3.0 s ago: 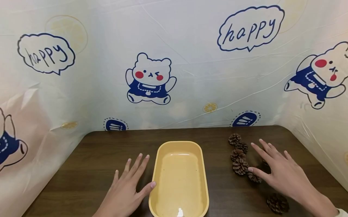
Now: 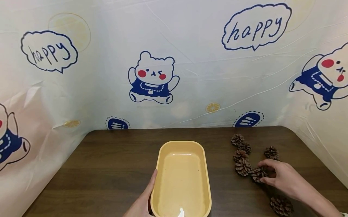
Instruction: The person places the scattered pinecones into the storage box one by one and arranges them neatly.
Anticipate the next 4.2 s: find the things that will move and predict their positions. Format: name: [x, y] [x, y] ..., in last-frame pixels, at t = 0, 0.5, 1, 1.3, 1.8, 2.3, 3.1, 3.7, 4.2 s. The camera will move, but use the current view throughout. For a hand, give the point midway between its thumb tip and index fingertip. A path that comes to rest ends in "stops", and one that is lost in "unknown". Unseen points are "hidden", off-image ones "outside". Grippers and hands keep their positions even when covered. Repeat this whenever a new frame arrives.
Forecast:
brown pinecone: [259, 175] [261, 173] [259, 167] [252, 163] [232, 158] [208, 156] [182, 157] [175, 157] [173, 156]
right hand: [254, 173] [255, 171] [252, 167] [245, 163] [223, 158] [200, 157] [175, 157] [168, 156] [165, 156]

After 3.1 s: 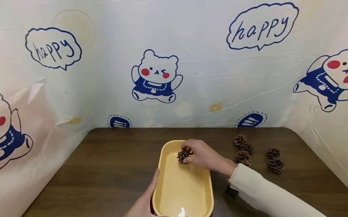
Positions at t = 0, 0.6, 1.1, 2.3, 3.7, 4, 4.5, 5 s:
brown pinecone: [184, 156] [178, 156] [175, 156] stops
right hand: [177, 156] [170, 155] [167, 155] [166, 154] [205, 145] [217, 150] [238, 165] [261, 186]

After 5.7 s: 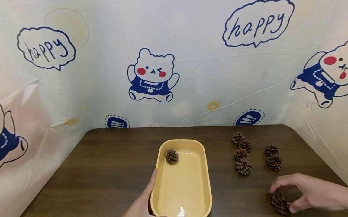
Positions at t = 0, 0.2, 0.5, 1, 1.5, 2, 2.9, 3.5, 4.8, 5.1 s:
brown pinecone: [281, 204] [281, 204] [282, 203] [278, 200] [265, 187] [242, 172] [210, 153] [195, 149] [185, 154] [185, 154]
right hand: [278, 203] [279, 206] [279, 206] [273, 200] [258, 189] [232, 173] [201, 153] [187, 147] [178, 154] [178, 154]

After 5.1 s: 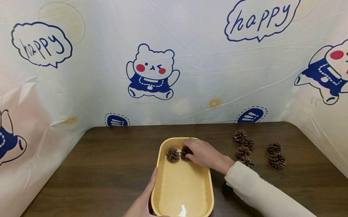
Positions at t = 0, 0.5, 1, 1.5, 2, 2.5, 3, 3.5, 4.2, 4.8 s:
right hand: [179, 152] [179, 151] [185, 147] [203, 142] [223, 144] [233, 150] [237, 158] [240, 161] [241, 165] [240, 168]

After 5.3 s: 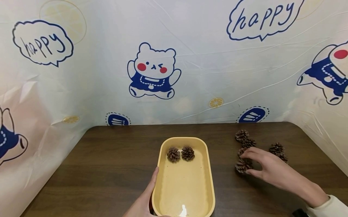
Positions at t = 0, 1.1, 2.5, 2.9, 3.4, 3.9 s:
brown pinecone: [244, 166] [214, 158] [172, 169] stops
right hand: [238, 165] [207, 159] [163, 169] [161, 169] [165, 166] [180, 159]

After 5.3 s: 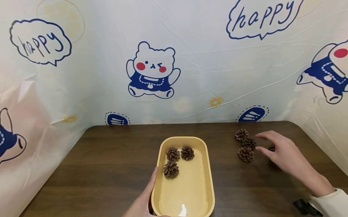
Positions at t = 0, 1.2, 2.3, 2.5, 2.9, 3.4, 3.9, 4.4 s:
brown pinecone: [272, 149] [272, 149] [275, 147] [275, 145] [273, 140] [266, 136] [251, 137] [232, 147]
right hand: [253, 142] [269, 142] [271, 143] [270, 141] [266, 138] [258, 134] [243, 136] [223, 147]

